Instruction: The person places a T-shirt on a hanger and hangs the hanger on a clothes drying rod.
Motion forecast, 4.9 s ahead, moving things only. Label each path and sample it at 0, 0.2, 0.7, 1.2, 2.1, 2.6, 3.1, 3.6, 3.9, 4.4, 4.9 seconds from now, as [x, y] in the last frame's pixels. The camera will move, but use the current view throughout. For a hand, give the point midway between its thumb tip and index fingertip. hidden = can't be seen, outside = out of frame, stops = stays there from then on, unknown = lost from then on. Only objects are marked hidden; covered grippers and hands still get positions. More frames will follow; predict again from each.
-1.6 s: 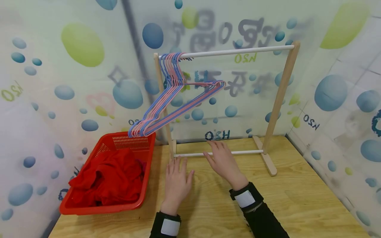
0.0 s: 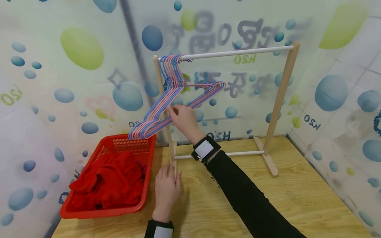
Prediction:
pink clothes hanger: [186, 98] [185, 98] [186, 101] [189, 102] [199, 100] [199, 101] [199, 106] [206, 129] [209, 137] [218, 151] [228, 158]
right hand: [173, 112] [170, 111] [171, 109] [175, 106] [189, 102] [191, 103] [194, 115] [200, 141] [206, 151] [217, 160] [230, 168]

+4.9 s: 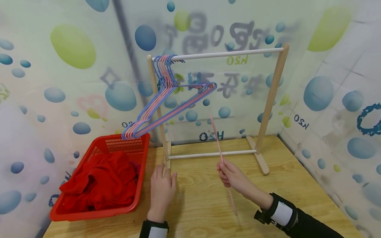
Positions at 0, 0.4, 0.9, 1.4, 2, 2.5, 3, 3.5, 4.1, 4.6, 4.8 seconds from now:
pink clothes hanger: [221, 157] [224, 159] [223, 156] [221, 156] [219, 158] [219, 160] [219, 163] [221, 164] [227, 164] [234, 162] [239, 161]
bright red T-shirt: [103, 182] [103, 182] [103, 182] [103, 182] [103, 182] [103, 182] [108, 181] [110, 181] [108, 181] [118, 177] [140, 170]
maroon garment: [138, 169] [138, 169] [138, 169] [138, 169] [138, 169] [138, 169] [138, 169] [138, 169] [138, 169] [127, 172] [122, 173]
left hand: [178, 173] [179, 173] [171, 172] [157, 173] [126, 161] [101, 155] [106, 169] [101, 171] [100, 166] [110, 158] [126, 154]
right hand: [223, 167] [230, 173] [235, 173] [240, 170] [241, 171] [242, 173] [242, 175] [245, 177] [250, 178] [257, 175] [260, 173]

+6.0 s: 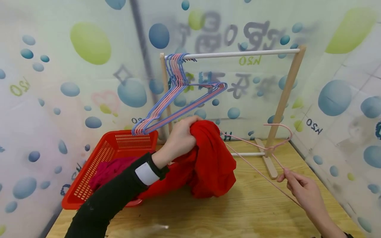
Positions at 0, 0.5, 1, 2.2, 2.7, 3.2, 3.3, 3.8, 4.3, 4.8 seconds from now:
pink clothes hanger: [265, 161] [274, 159] [269, 160] [260, 161] stops
bright red T-shirt: [207, 161] [230, 149] [215, 176] [215, 185] [213, 191] stops
maroon garment: [116, 172] [136, 172] [136, 172] [136, 172] [131, 169] [131, 169] [131, 169] [130, 175] [125, 180] [119, 176]
left hand: [208, 128] [221, 105] [206, 141] [211, 164] [178, 176] [172, 171] [172, 169] [138, 155] [128, 169] [183, 177]
right hand: [285, 175] [292, 175] [289, 177] [283, 179] [280, 178] stops

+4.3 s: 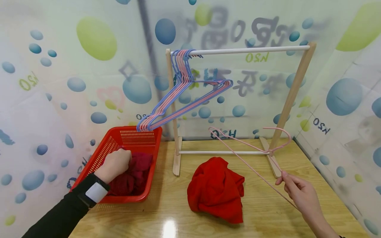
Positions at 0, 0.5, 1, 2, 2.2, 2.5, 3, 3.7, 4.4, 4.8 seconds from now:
pink clothes hanger: [261, 159] [263, 159] [264, 159] [265, 160] [265, 159] [266, 161] [265, 162] [269, 163] [274, 166] [271, 167]
bright red T-shirt: [216, 189] [216, 189] [219, 187] [216, 184] [212, 183] [209, 183] [210, 181] [208, 178] [203, 171] [203, 174]
maroon garment: [130, 175] [124, 170] stops
left hand: [133, 165] [187, 174] [219, 206] [207, 172] [204, 162] [198, 154] [205, 159] [192, 147] [189, 129] [189, 135]
right hand: [283, 178] [285, 178] [286, 178] [288, 179] [289, 179] [290, 179] [290, 181] [293, 182] [298, 185] [295, 185]

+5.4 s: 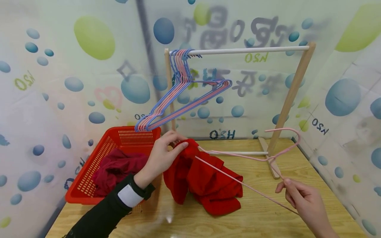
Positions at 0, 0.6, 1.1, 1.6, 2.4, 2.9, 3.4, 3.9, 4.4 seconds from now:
pink clothes hanger: [260, 169] [253, 168] [251, 168] [249, 166] [243, 166] [241, 166] [238, 167] [234, 167] [228, 168]
left hand: [193, 143] [196, 150] [200, 154] [203, 154] [204, 157] [205, 160] [206, 162] stops
right hand: [285, 185] [280, 184] [278, 183] [276, 181] [270, 179] [267, 179] [264, 179] [261, 179] [255, 178]

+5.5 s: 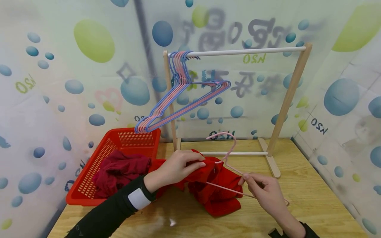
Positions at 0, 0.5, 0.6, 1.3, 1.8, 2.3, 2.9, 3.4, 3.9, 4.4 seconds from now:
pink clothes hanger: [221, 171] [218, 170] [217, 170] [208, 151] [203, 146] [193, 141] [183, 141] [186, 142] [186, 144] [187, 147]
bright red T-shirt: [207, 182] [206, 182] [206, 181] [201, 173] [200, 170] [205, 169] [210, 166] [223, 170] [224, 174] [224, 176]
left hand: [210, 165] [210, 164] [210, 164] [199, 145] [195, 143] [185, 138] [175, 137] [178, 141] [178, 144] [178, 148]
right hand: [247, 180] [243, 178] [241, 177] [212, 192] [217, 175] [248, 157] [265, 149] [288, 143] [293, 144] [292, 146]

